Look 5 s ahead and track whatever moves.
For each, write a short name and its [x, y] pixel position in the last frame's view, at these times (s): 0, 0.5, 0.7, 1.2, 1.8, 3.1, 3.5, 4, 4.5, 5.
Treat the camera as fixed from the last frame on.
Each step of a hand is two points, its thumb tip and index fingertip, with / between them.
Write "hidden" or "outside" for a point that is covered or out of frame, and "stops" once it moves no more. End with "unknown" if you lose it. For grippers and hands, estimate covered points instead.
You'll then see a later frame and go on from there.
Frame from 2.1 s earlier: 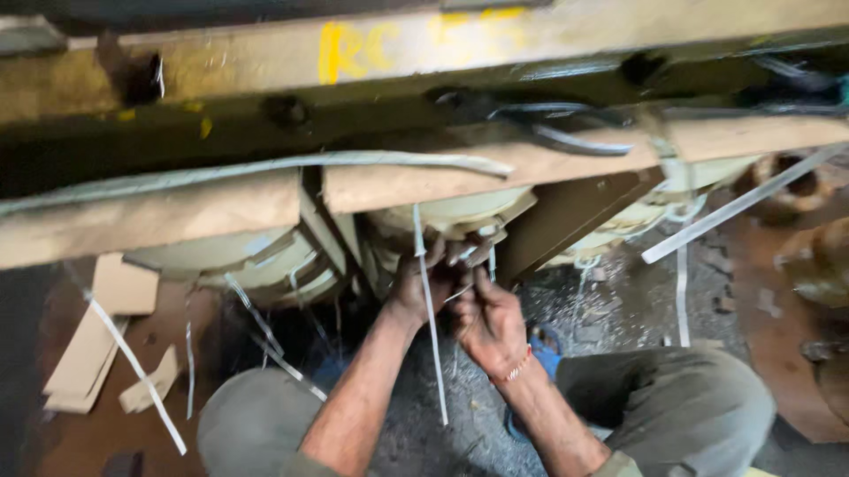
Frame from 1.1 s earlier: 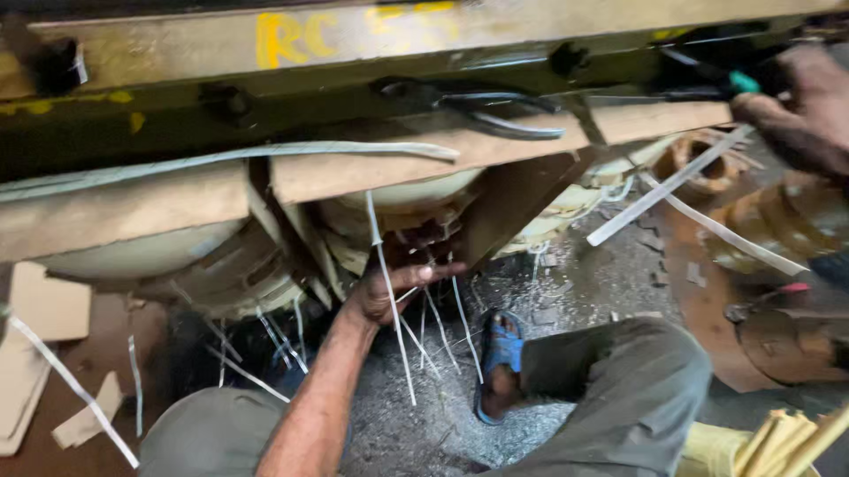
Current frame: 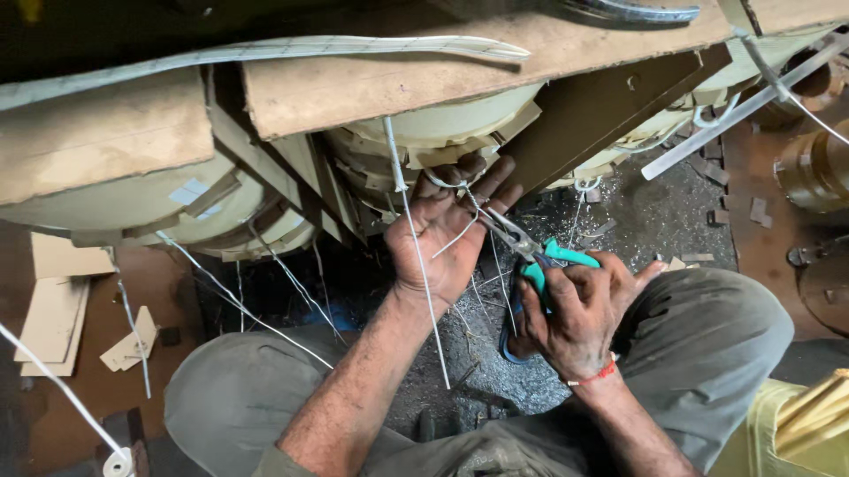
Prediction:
teal-handled long-nose pliers: [535, 256] [527, 246] [529, 249] [527, 248] [532, 253] [478, 283] [524, 322] [509, 315] [530, 301] [534, 228]
short thin wire piece: [456, 237] [458, 234] [460, 234] [463, 234] [469, 233] hidden [484, 216] [489, 216] [456, 248] [454, 234]
left hand: [438, 200]/[454, 165] [443, 195]/[457, 169] [443, 194]/[458, 174] [450, 193]/[461, 169] [447, 193]/[465, 178] [437, 210]/[439, 199] [428, 187]/[441, 185] [472, 214]/[466, 197] [447, 219]/[454, 187] [437, 221]/[461, 225]
right hand: [528, 289]/[546, 272] [518, 274]/[535, 265] [522, 278]/[536, 267] [518, 276]/[534, 264] [525, 270]/[552, 257] [481, 353]/[445, 310] [532, 389]/[492, 325] [510, 364]/[490, 340] [524, 339]/[510, 321] [532, 267]/[558, 257]

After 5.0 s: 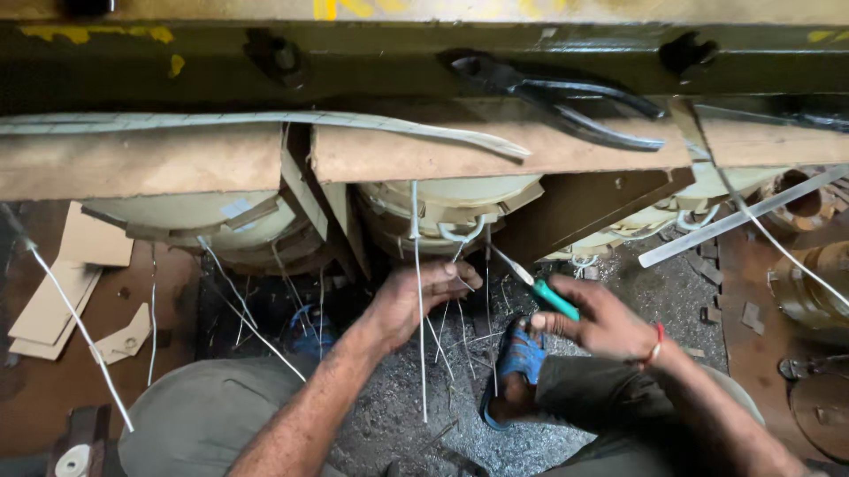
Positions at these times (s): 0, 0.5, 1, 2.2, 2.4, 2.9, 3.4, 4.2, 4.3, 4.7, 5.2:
teal-handled long-nose pliers: [540, 288] [494, 272] [486, 270] [499, 321] [532, 312] [558, 302] [599, 311] [579, 315] [567, 313] [597, 334] outside
left hand: [452, 268]/[472, 275] [452, 270]/[462, 276] [456, 273]/[463, 276] [462, 300]/[447, 267] [481, 298]/[470, 257] [499, 282]/[484, 259] [493, 280]/[472, 259] [491, 306]/[475, 288] [465, 272]/[475, 285] [449, 252]/[453, 234] [401, 268]/[413, 283]
right hand: [534, 325]/[559, 319] [506, 307]/[496, 295] [493, 305]/[493, 286] [514, 356]/[492, 308] [513, 346]/[535, 340] [527, 316]/[544, 314] [561, 324]/[573, 313] [554, 336]/[575, 330] [550, 340]/[567, 334] [571, 353]/[596, 349] [811, 237]/outside

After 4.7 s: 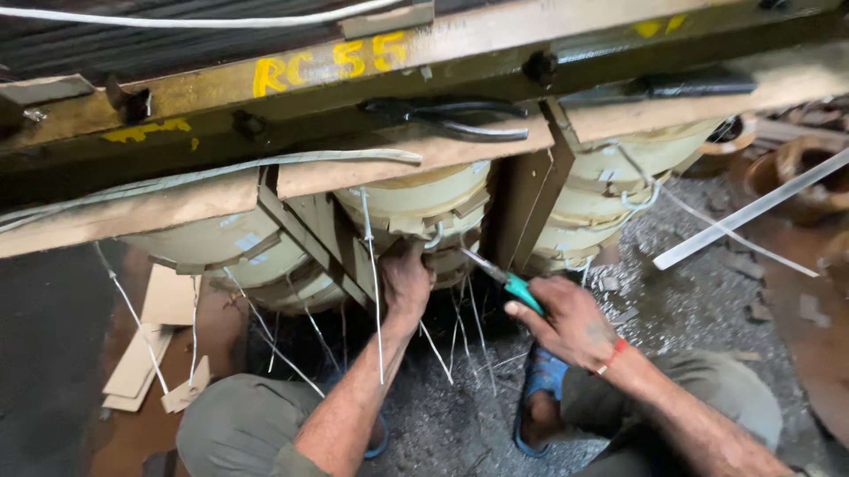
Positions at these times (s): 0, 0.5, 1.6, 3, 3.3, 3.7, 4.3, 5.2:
teal-handled long-nose pliers: [511, 282] [613, 126] hidden [584, 132] stops
long white insulating sleeves: [206, 174] [206, 174] [206, 174] [206, 174] [169, 176] [217, 394] [313, 384] [331, 388]
left hand: [424, 257]/[427, 243] [384, 273]/[399, 287] [410, 269]/[418, 269] [397, 298]/[398, 293] [269, 388]/[247, 370] [399, 476]/[408, 449] [433, 288]/[439, 284] [448, 271]/[453, 275]
right hand: [508, 310]/[535, 307] [607, 165]/[635, 137] [432, 274]/[431, 272] [404, 184]/[405, 154] [376, 204]/[374, 179] [492, 447]/[468, 413] [476, 278]/[481, 270] [468, 247]/[470, 246]

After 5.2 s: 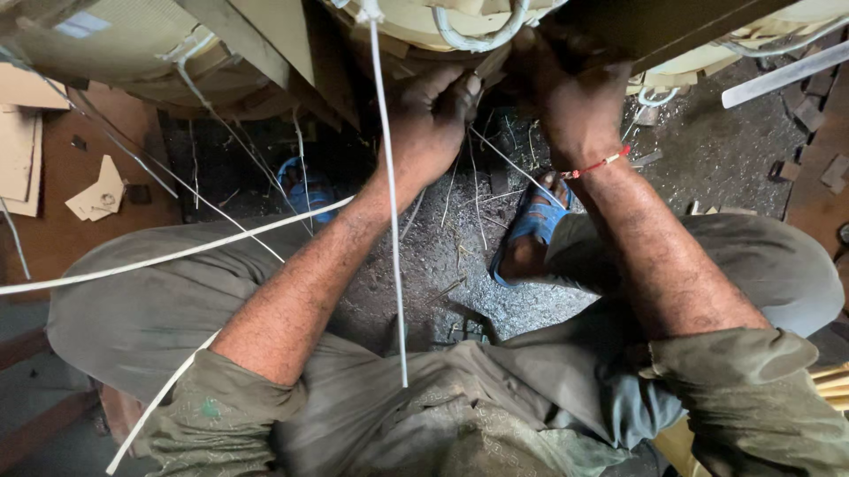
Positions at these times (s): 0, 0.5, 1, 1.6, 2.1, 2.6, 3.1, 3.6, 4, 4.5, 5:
black-handled cutting pliers: hidden hidden hidden hidden hidden hidden hidden [597, 227] [575, 216] [572, 224] [553, 250]
long white insulating sleeves: [272, 228] [277, 234] [295, 203] [315, 193] [303, 282] [280, 303] [290, 314] [345, 335] [351, 338] [365, 321] [370, 330]
left hand: [476, 81]/[482, 90] [428, 100]/[427, 80] [427, 74]/[420, 54] [424, 86]/[416, 68] [486, 210]/[488, 203] [496, 199]/[494, 198] [494, 198]/[504, 186] [492, 195]/[501, 185] [488, 194]/[497, 184] [493, 199]/[498, 181] [482, 245]/[504, 217]
right hand: [528, 39]/[528, 38] [568, 34]/[580, 2] [655, 6]/outside [563, 64]/[544, 26] unknown

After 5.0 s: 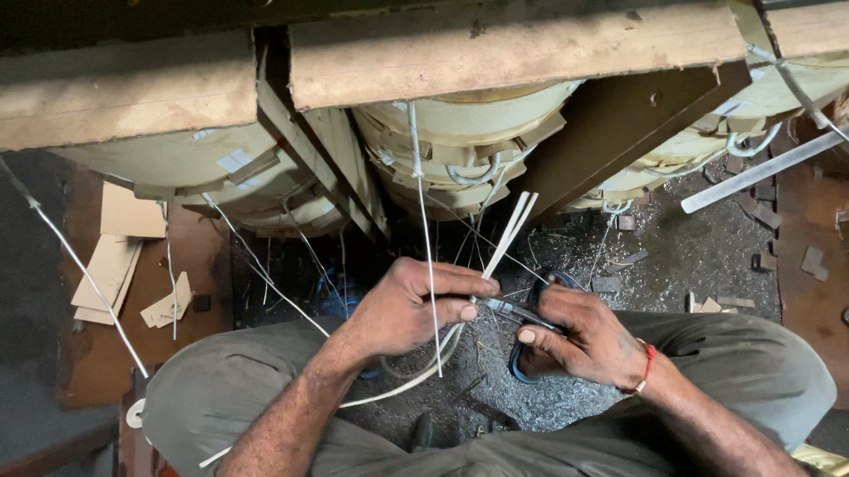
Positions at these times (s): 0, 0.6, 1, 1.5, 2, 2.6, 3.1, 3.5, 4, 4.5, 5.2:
black-handled cutting pliers: [528, 315] [532, 328] [508, 337] [510, 352] [498, 352] outside outside outside stops
long white insulating sleeves: [391, 388] [386, 377] [388, 373] [377, 391] [176, 442] outside [65, 53] outside outside outside [234, 34]
short white sleeve pieces: [509, 235] [526, 269] [541, 310] [526, 313] [510, 306] [486, 191] outside hidden hidden outside [347, 379]
left hand: [475, 314]/[489, 292] [475, 333]/[498, 319] [477, 352]/[511, 347] [472, 367]/[500, 350] [459, 365]/[484, 348] unknown
right hand: [524, 336]/[558, 331] [520, 341]/[536, 310] [511, 358]/[507, 341] [499, 368]/[494, 346] [500, 373]/[507, 362] [672, 19]/outside outside [421, 178]/outside [165, 62]/[176, 37] outside [547, 248]/[550, 223]

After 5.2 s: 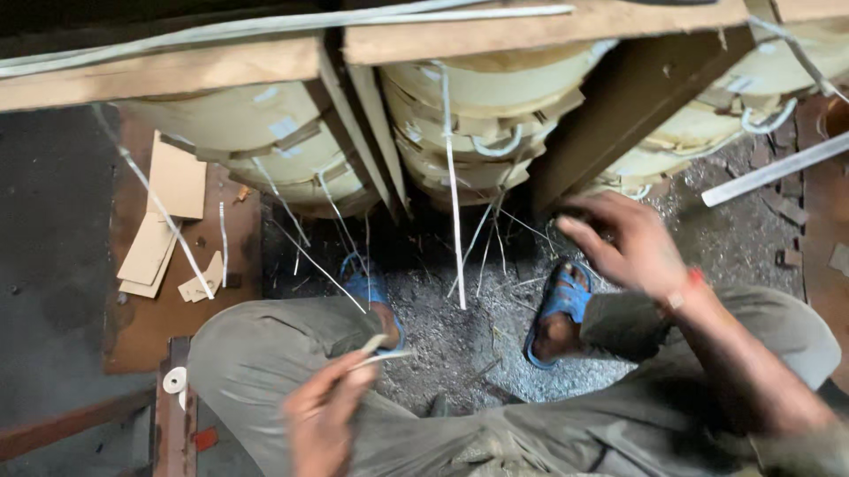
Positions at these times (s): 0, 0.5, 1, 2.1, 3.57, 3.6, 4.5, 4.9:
short white sleeve pieces: [378, 351] [487, 263] [469, 306] [467, 335] [476, 285] [476, 285] [464, 264] [455, 249]
left hand: [364, 365]/[363, 347] [494, 209]/[494, 197] [469, 267]/[469, 264] [470, 317]/[467, 309] [480, 248]/[474, 274] [481, 248]/[473, 275] [459, 224]/[466, 232] [456, 220]/[463, 227]
right hand: [569, 231]/[571, 208] [524, 222]/[508, 206] [507, 267]/[513, 259] [461, 277]/[457, 281] [452, 199]/[454, 199] stops

